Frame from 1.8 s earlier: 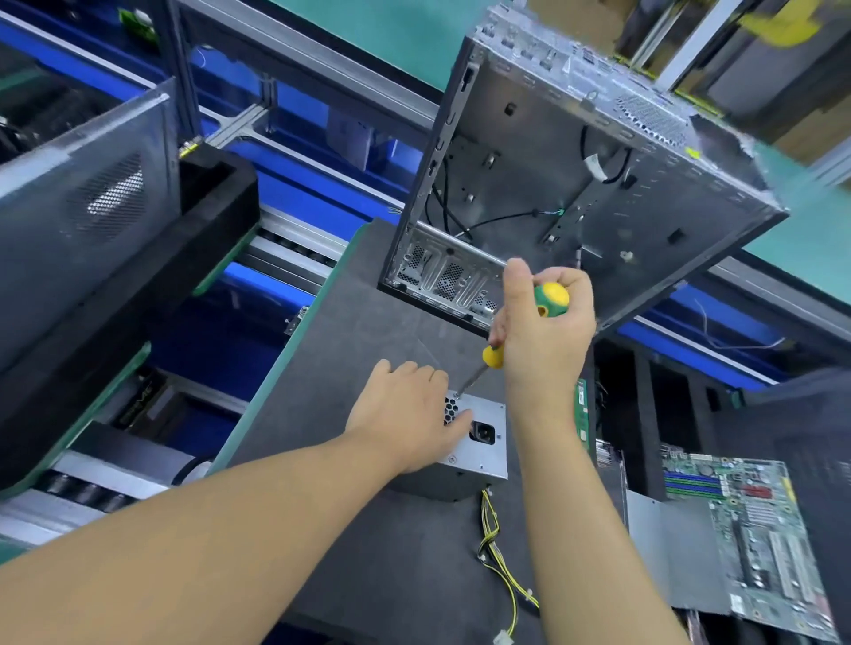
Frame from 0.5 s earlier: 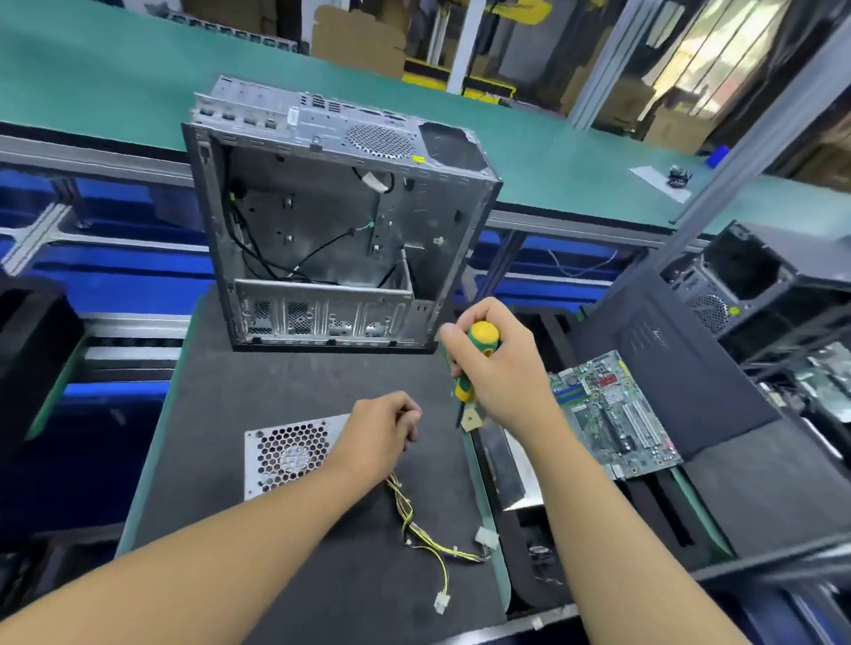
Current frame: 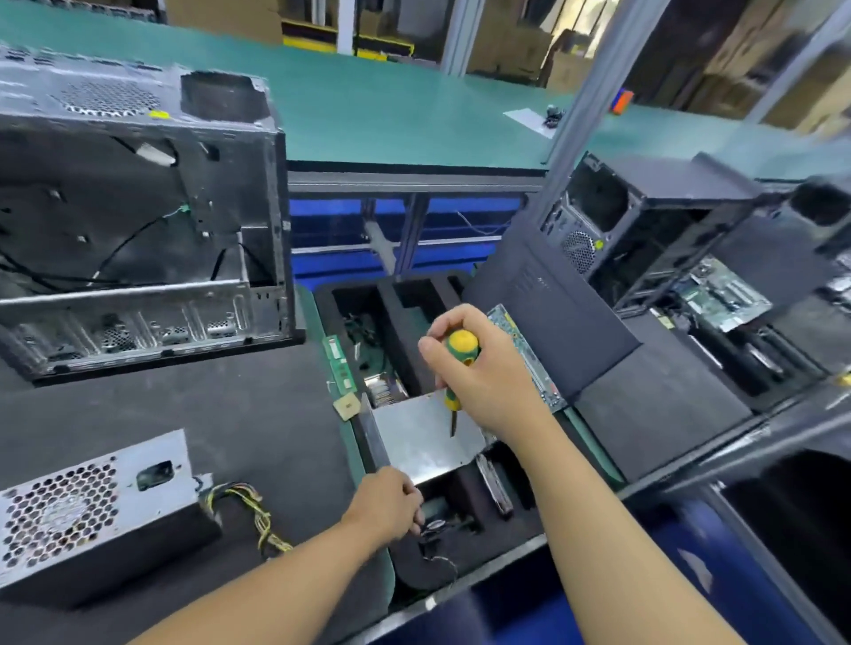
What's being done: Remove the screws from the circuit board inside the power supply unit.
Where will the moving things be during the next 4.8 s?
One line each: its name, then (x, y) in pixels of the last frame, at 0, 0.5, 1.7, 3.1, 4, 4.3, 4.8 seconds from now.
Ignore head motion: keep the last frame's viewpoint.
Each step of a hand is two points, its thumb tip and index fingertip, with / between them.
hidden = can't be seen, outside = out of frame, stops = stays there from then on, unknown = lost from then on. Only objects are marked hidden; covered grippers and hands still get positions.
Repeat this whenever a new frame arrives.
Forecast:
green and yellow screwdriver: (457, 380) (453, 355) (8, 448) outside outside outside outside
grey metal power supply unit: (100, 521) (100, 521) (114, 484) (130, 506) (116, 516) (127, 503) (137, 503)
left hand: (411, 494)/(416, 509) (439, 459)/(439, 481) (113, 517)/(124, 434) (123, 537)/(116, 448) (116, 526)/(86, 491) (126, 524)/(106, 452) (129, 524)/(132, 424)
right hand: (421, 341)/(434, 342) (423, 315)/(435, 312) outside/(9, 412) outside outside outside outside

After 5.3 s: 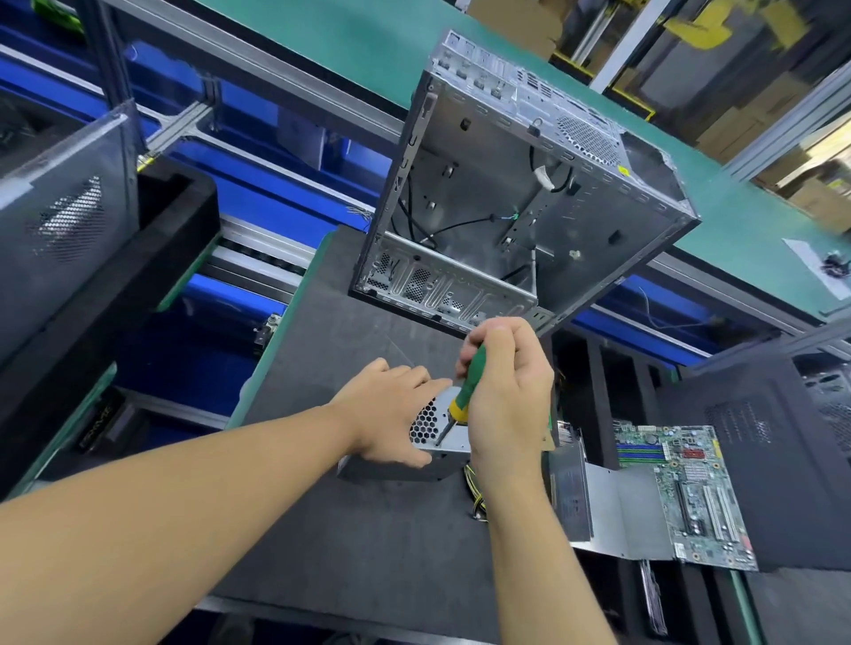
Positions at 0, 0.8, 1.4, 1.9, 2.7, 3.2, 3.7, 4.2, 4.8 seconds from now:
green and yellow screwdriver: (465, 392) (475, 396) (480, 390) (490, 402) (491, 401) (484, 412) (479, 407) stops
right hand: (485, 335)/(469, 350) (516, 339)/(476, 370) (518, 317)/(501, 344) (510, 325)/(503, 364) (518, 312)/(498, 350) (494, 331)/(491, 377) (530, 315)/(493, 342) (490, 321)/(476, 327) (488, 351)/(483, 377)

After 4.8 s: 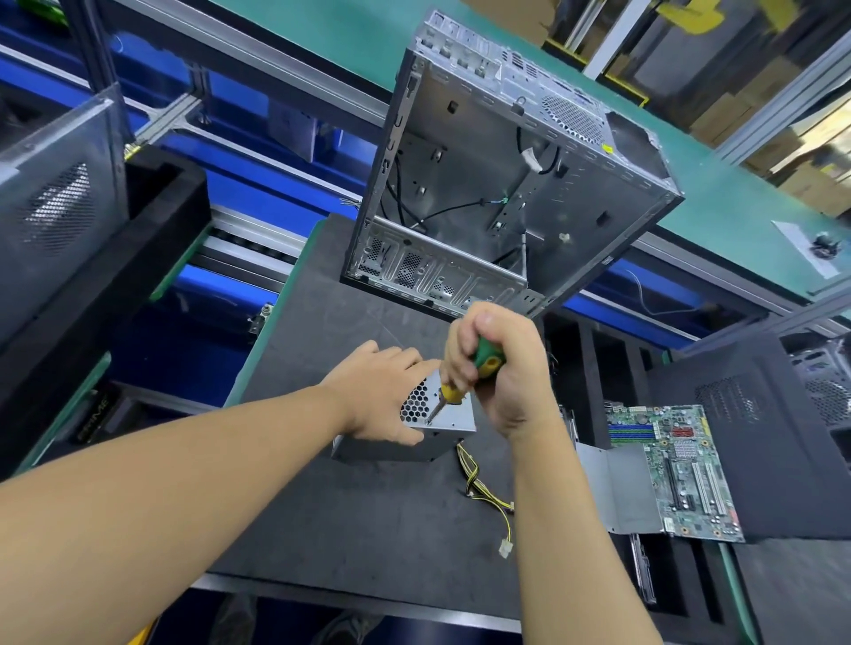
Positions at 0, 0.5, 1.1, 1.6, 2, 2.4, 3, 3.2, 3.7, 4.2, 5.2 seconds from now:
green and yellow screwdriver: (465, 376) (465, 370) (460, 358) (481, 373) (471, 381) (493, 381) (491, 380) (482, 378) (475, 374) (480, 387) (471, 394)
left hand: (425, 434)/(431, 375) (426, 433)/(434, 368) (424, 433)/(430, 372) (424, 432)/(440, 356) (425, 433)/(428, 378) (426, 431)/(440, 354) (425, 433)/(442, 355) (425, 432)/(439, 357) (426, 434)/(437, 363) (424, 432)/(433, 366) (425, 431)/(427, 377)
right hand: (472, 324)/(468, 350) (481, 325)/(467, 347) (490, 294)/(460, 302) (514, 318)/(501, 329) (468, 331)/(462, 365) (554, 316)/(523, 343) (529, 311)/(528, 336) (531, 312)/(499, 341) (496, 307)/(478, 330) (501, 322)/(484, 374) (472, 332)/(470, 378)

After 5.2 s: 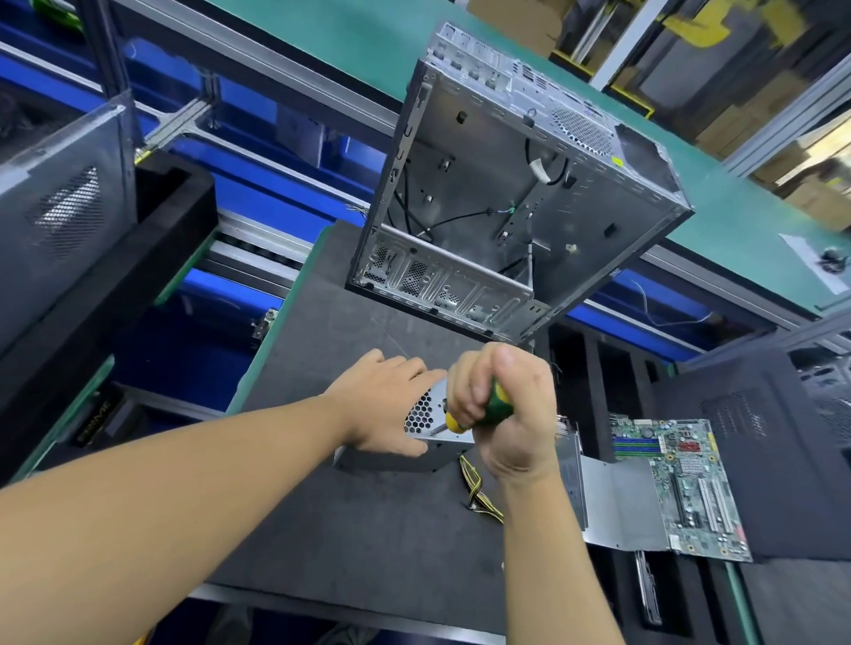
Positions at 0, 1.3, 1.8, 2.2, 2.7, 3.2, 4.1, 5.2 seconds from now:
green and yellow screwdriver: (479, 410) (486, 388) (474, 376) (492, 374) (502, 388) (526, 388) (509, 395) (484, 380)
left hand: (429, 443)/(432, 388) (429, 446)/(442, 371) (430, 449)/(449, 389) (439, 448)/(442, 430) (443, 437)/(437, 427) (434, 435)/(443, 432) (430, 437)/(434, 433) (428, 450)/(456, 378)
right hand: (481, 346)/(478, 393) (488, 325)/(506, 342) (522, 319)/(482, 321) (550, 312)/(494, 330) (511, 331)/(508, 355) (550, 329)/(541, 352) (531, 338)/(521, 359) (482, 318)/(497, 343)

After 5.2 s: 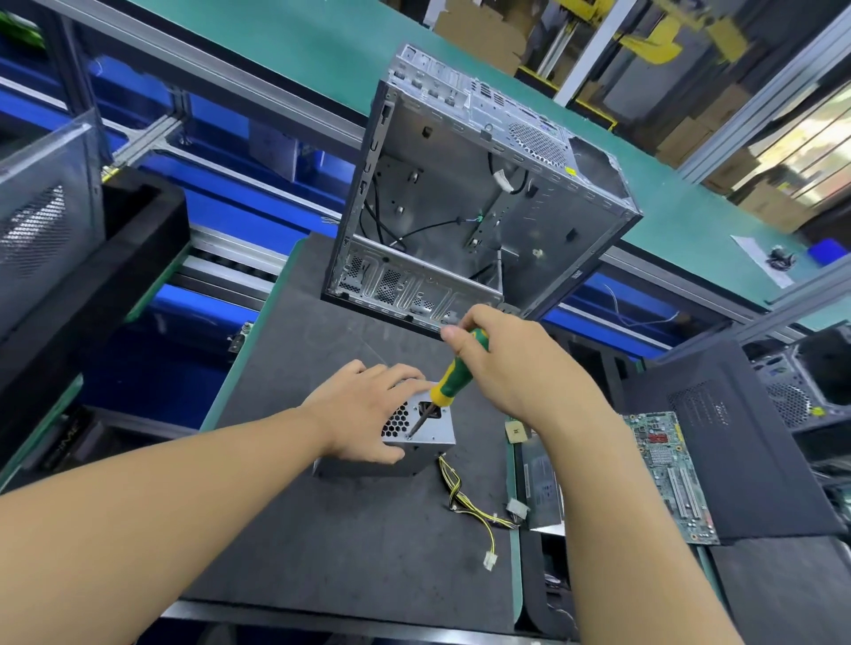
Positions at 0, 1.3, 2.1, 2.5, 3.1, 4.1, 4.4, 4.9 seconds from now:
green and yellow screwdriver: (452, 378) (453, 399) (466, 412) (460, 407) (450, 396) (457, 409) (469, 407) (518, 378)
grey metal power supply unit: (391, 432) (383, 433) (379, 431) (381, 433) (381, 431) (380, 434) (381, 431) (376, 422)
left hand: (405, 451)/(430, 380) (417, 446)/(408, 389) (421, 451)/(424, 387) (418, 451)/(426, 406) (401, 436)/(412, 438) (407, 443)/(411, 434) (409, 443)/(409, 441) (431, 416)/(425, 423)
right hand: (447, 319)/(463, 343) (441, 381)/(454, 358) (466, 425)/(453, 385) (450, 359)/(467, 342) (463, 385)/(442, 365) (464, 395)/(435, 373) (477, 395)/(452, 371) (525, 371)/(513, 343)

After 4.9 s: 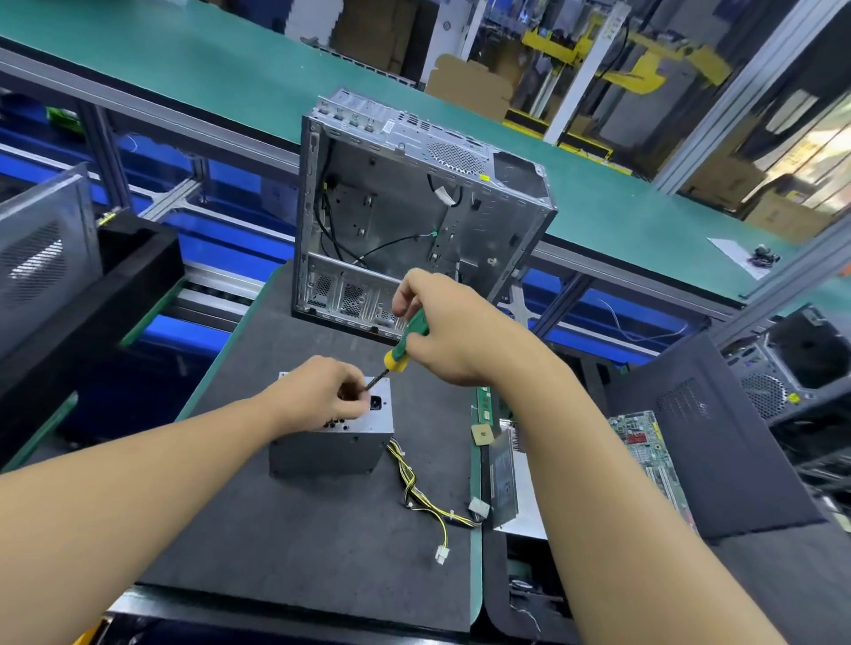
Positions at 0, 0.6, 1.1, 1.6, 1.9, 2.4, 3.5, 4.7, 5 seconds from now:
green and yellow screwdriver: (404, 346) (589, 447) (669, 526) (485, 371) (385, 341) (340, 344) (394, 345) (383, 378) (375, 384)
left hand: (365, 404)/(357, 409) (496, 503)/(498, 506) (530, 550)/(523, 551) (412, 460)/(432, 402) (326, 442)/(322, 354) (323, 403)/(290, 416) (345, 387)/(356, 349) (353, 401)/(374, 389) (351, 403)/(363, 405)
right hand: (412, 340)/(397, 314) (620, 424)/(598, 421) (705, 507)/(687, 496) (484, 347)/(488, 337) (384, 306)/(388, 309) (325, 316)/(336, 307) (383, 304)/(393, 305) (378, 342)/(389, 343) (367, 362)/(369, 356)

